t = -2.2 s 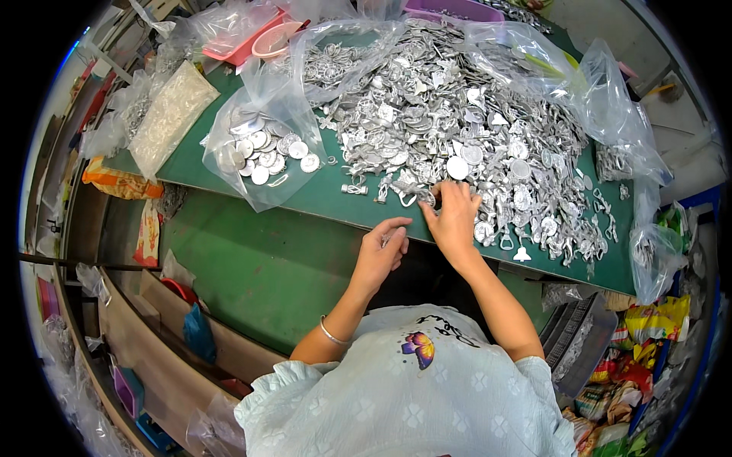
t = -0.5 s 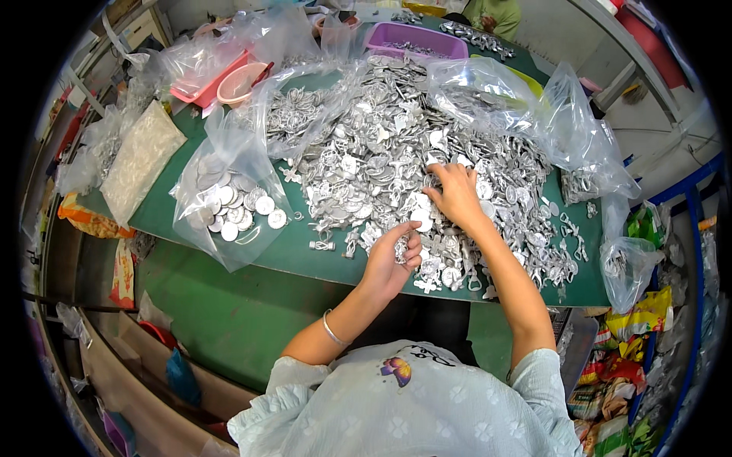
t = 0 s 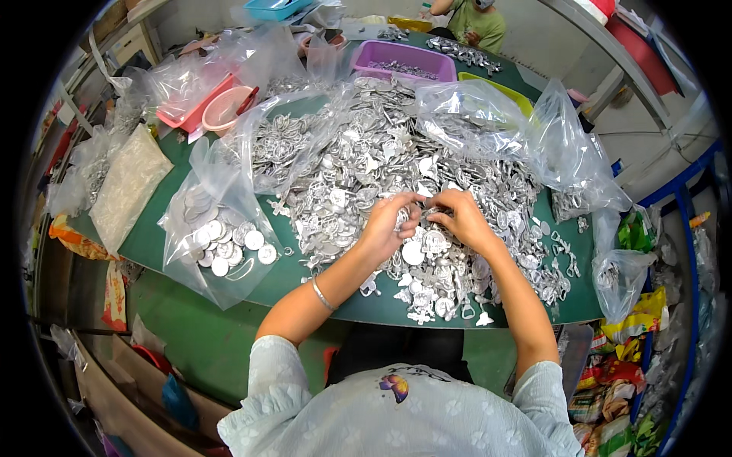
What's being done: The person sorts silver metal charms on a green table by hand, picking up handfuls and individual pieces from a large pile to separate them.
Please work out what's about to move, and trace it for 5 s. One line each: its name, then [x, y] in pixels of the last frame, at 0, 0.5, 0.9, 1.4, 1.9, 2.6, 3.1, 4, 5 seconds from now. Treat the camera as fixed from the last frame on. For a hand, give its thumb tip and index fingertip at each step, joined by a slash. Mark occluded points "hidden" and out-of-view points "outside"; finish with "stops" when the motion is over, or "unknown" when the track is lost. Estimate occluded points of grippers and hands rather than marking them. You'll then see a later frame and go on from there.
handful of round silver openwork charms: [403, 218] [412, 238] [419, 241] [421, 239] [420, 238] [423, 252] [424, 249] [421, 242] [416, 238]
left hand: [410, 195]/[422, 199] [418, 215]/[434, 224] [422, 222]/[444, 215] [421, 221]/[441, 214] [411, 208]/[434, 209] [430, 232]/[441, 234] [425, 227]/[444, 224] [418, 212]/[441, 212] [424, 224]/[433, 214]
right hand: [427, 218]/[430, 206] [446, 181]/[444, 178] [440, 191]/[445, 187] [450, 187]/[454, 180] [440, 208]/[438, 208] [422, 202]/[421, 187] [440, 184]/[443, 185] [437, 203]/[434, 207] [418, 176]/[423, 164]

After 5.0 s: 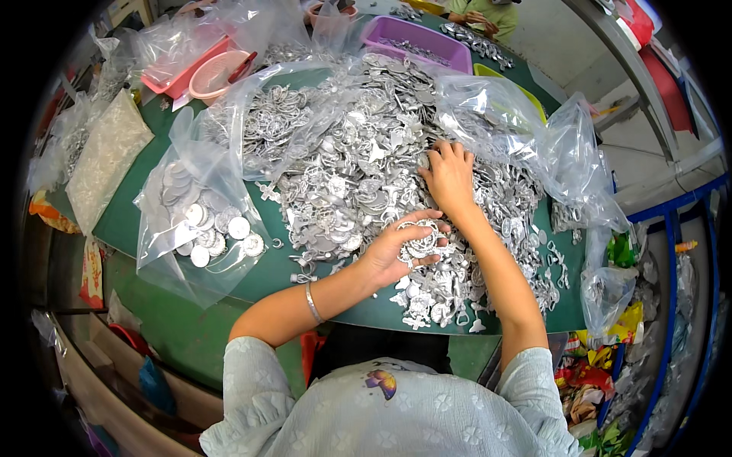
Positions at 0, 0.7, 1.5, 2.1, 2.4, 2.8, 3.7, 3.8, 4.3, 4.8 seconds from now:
left hand: [431, 227]/[439, 215] [409, 202]/[425, 226] [414, 203]/[426, 230] [415, 204]/[428, 231] [415, 204]/[429, 228] [414, 205]/[428, 230] [428, 227]/[441, 208] [426, 222]/[439, 208] [429, 223]/[439, 209] [420, 211]/[433, 204]
right hand: [423, 169]/[430, 156] [413, 165]/[405, 149] [430, 166]/[426, 160] [417, 150]/[413, 146] [448, 147]/[449, 143] [420, 178]/[417, 160] [441, 173]/[436, 165] [441, 173]/[434, 165] [429, 180]/[425, 172] [420, 160]/[416, 155]

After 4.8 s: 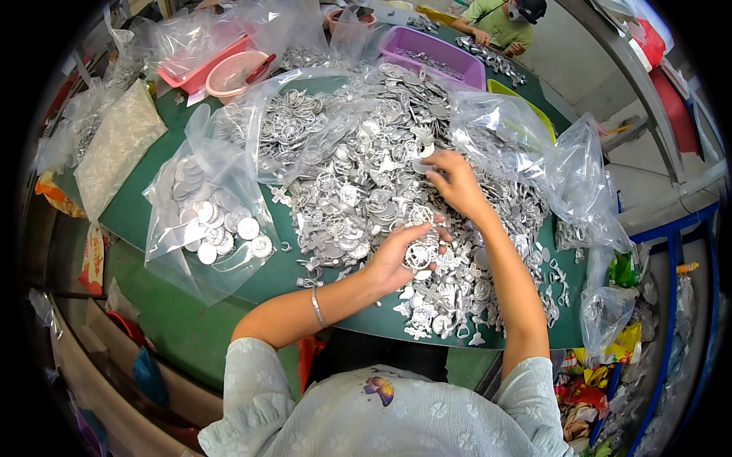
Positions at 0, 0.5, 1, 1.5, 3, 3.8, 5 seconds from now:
handful of round silver openwork charms: [421, 246] [426, 248] [417, 239] [425, 240] [405, 222] [424, 244] [416, 234]
left hand: [428, 224]/[441, 218] [427, 218]/[444, 211] [416, 208]/[433, 205] [425, 215]/[443, 218] [395, 191]/[417, 182] [426, 213]/[446, 216] [401, 199]/[431, 204]
right hand: [430, 173]/[427, 168] [422, 176]/[423, 172] [438, 192]/[438, 195] [417, 171]/[414, 167] [430, 157]/[431, 152] [426, 151]/[428, 143] [428, 183]/[431, 176]

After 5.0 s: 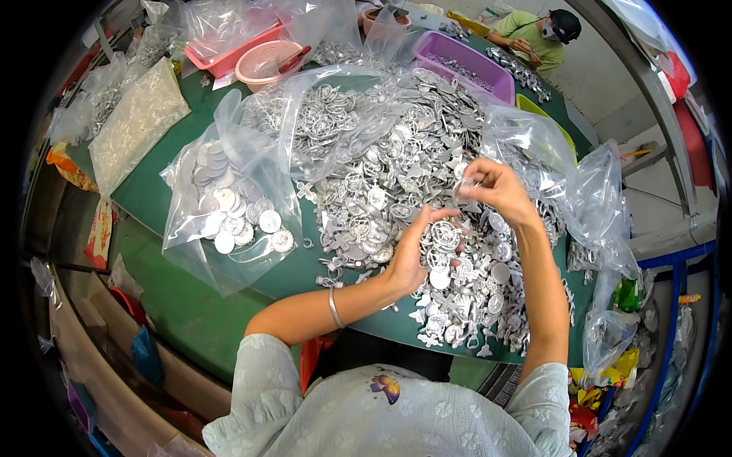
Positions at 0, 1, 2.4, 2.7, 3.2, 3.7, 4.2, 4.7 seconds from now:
handful of round silver openwork charms: [440, 243] [437, 233] [447, 240] [446, 241] [447, 240] [446, 242] [449, 250] [456, 277]
left hand: [430, 207]/[458, 215] [436, 211]/[448, 198] [453, 231]/[465, 221] [454, 233]/[466, 223] [453, 231]/[465, 222] [453, 228]/[465, 222] [454, 237]/[473, 222] [468, 258]/[480, 254]
right hand: [457, 194]/[460, 187] [405, 139]/[414, 145] [430, 159]/[435, 154] [426, 115]/[432, 105] [444, 132]/[438, 136] [456, 133]/[458, 144] [497, 223]/[492, 231] [508, 259]/[510, 248]

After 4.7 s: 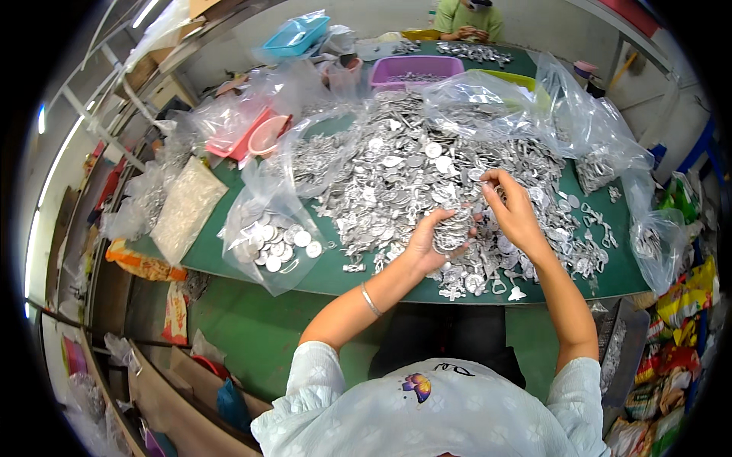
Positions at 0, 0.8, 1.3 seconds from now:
handful of round silver openwork charms: [453, 231] [339, 152] hidden
left hand: [452, 209]/[468, 205] [329, 137]/[338, 133] [347, 155]/[337, 139]
right hand: [481, 193]/[481, 184] [472, 257]/[469, 222] [487, 239]/[485, 226]

